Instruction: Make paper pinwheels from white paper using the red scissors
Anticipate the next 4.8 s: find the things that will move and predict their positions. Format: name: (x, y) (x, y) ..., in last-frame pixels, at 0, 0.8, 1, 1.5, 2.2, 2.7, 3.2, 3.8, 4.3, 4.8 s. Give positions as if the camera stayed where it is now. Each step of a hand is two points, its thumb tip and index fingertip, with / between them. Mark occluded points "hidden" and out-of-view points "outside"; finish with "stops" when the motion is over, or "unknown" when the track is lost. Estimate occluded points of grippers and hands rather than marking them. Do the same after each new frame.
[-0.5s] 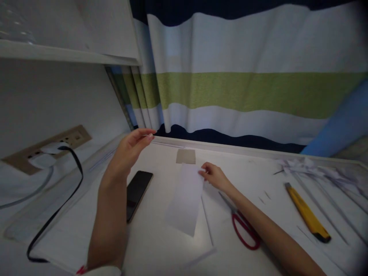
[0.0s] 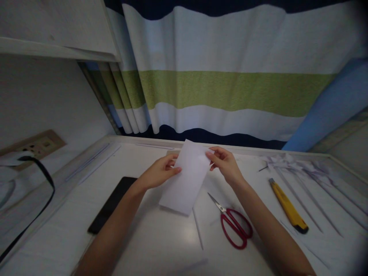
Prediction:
white paper sheet: (187, 178) (190, 175) (188, 175) (192, 188) (201, 192) (207, 185) (209, 183) (209, 187) stops
left hand: (183, 168)/(185, 159) (174, 150)/(184, 153) (183, 162)/(182, 153) (190, 182)/(192, 159) (192, 189)/(197, 182) (194, 178)/(192, 176) (193, 178)/(194, 175) stops
right hand: (207, 153)/(206, 153) (209, 161)/(201, 158) (209, 165)/(198, 164) (198, 183)/(194, 177) (205, 187)/(203, 176) (209, 177)/(216, 175) (210, 177)/(220, 176) (210, 179)/(218, 180) stops

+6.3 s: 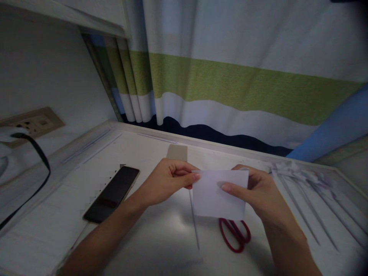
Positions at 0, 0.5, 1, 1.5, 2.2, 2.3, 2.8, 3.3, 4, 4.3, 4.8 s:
right hand: (221, 185)/(230, 187) (220, 185)/(231, 187) (221, 185)/(230, 186) (220, 186)/(230, 186) (220, 186)/(229, 186) (221, 186)/(229, 186) (220, 186)/(230, 187) (221, 186)/(230, 187) (220, 185)/(228, 186) (230, 172)/(230, 185) (234, 169)/(233, 185)

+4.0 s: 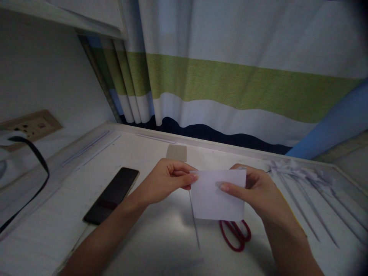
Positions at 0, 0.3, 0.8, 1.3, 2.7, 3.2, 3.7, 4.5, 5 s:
white paper sheet: (217, 195) (217, 197) (215, 198) (219, 205) (209, 194) (204, 187) (201, 183) (197, 177) (196, 170)
left hand: (198, 178)/(201, 176) (197, 176)/(199, 175) (196, 175)/(198, 174) (196, 177)/(199, 176) (191, 170)/(192, 169) (187, 165)/(189, 161) (183, 161)/(185, 158) (180, 158)/(180, 155) (177, 156)/(177, 154)
right hand: (219, 185)/(228, 185) (229, 171)/(229, 184) (233, 169)/(232, 185) (238, 165)/(239, 186) (224, 170)/(224, 193) (220, 171)/(220, 195) (218, 178)/(223, 201) (216, 185)/(225, 204) (219, 180)/(221, 189)

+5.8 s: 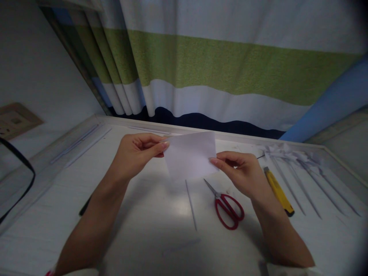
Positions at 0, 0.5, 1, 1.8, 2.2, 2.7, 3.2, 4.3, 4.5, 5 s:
white paper sheet: (191, 156) (192, 154) (194, 157) (208, 170) (212, 186) (200, 183) (198, 175) (193, 152) (194, 153) (205, 157)
left hand: (169, 145)/(169, 142) (170, 146)/(170, 144) (172, 145)/(172, 144) (180, 156)/(182, 152) (185, 167)/(188, 165) (180, 162)/(183, 162) (176, 155)/(179, 152) (163, 142)/(163, 136) (167, 143)/(166, 138) (185, 174)/(189, 153)
right hand: (211, 161)/(212, 165) (216, 160)/(213, 161) (215, 162)/(214, 165) (229, 157)/(239, 182) (233, 152)/(242, 181) (221, 162)/(234, 188) (212, 168)/(228, 197) (217, 170)/(220, 195) (216, 165)/(216, 174) (226, 154)/(223, 154)

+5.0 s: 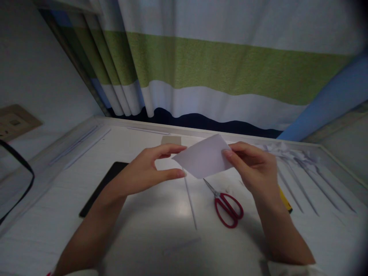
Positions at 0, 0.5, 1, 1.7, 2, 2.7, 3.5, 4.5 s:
white paper sheet: (204, 156) (202, 179) (204, 176) (188, 166) (190, 163) (201, 184) (207, 180) (201, 177)
left hand: (185, 173)/(188, 152) (193, 171)/(198, 168) (195, 173)/(197, 172) (173, 160)/(176, 159) (172, 157)/(174, 156) (194, 174)/(196, 173) (188, 170)/(188, 167) (193, 172)/(196, 168)
right hand: (224, 153)/(222, 153) (206, 170)/(202, 169) (207, 176)/(203, 177) (217, 167)/(214, 168) (219, 161)/(218, 150) (203, 175)/(200, 175) (217, 170)/(210, 168) (212, 165)/(206, 159)

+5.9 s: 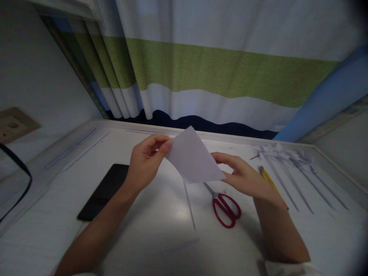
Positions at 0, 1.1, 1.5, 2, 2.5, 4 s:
white paper sheet: (193, 157) (207, 170) (195, 186) (196, 179) (186, 188) (200, 182)
left hand: (169, 144)/(170, 144) (187, 173)/(197, 160) (189, 182)/(196, 180) (190, 169)/(192, 177) (186, 161)/(187, 160) (196, 177)/(194, 175)

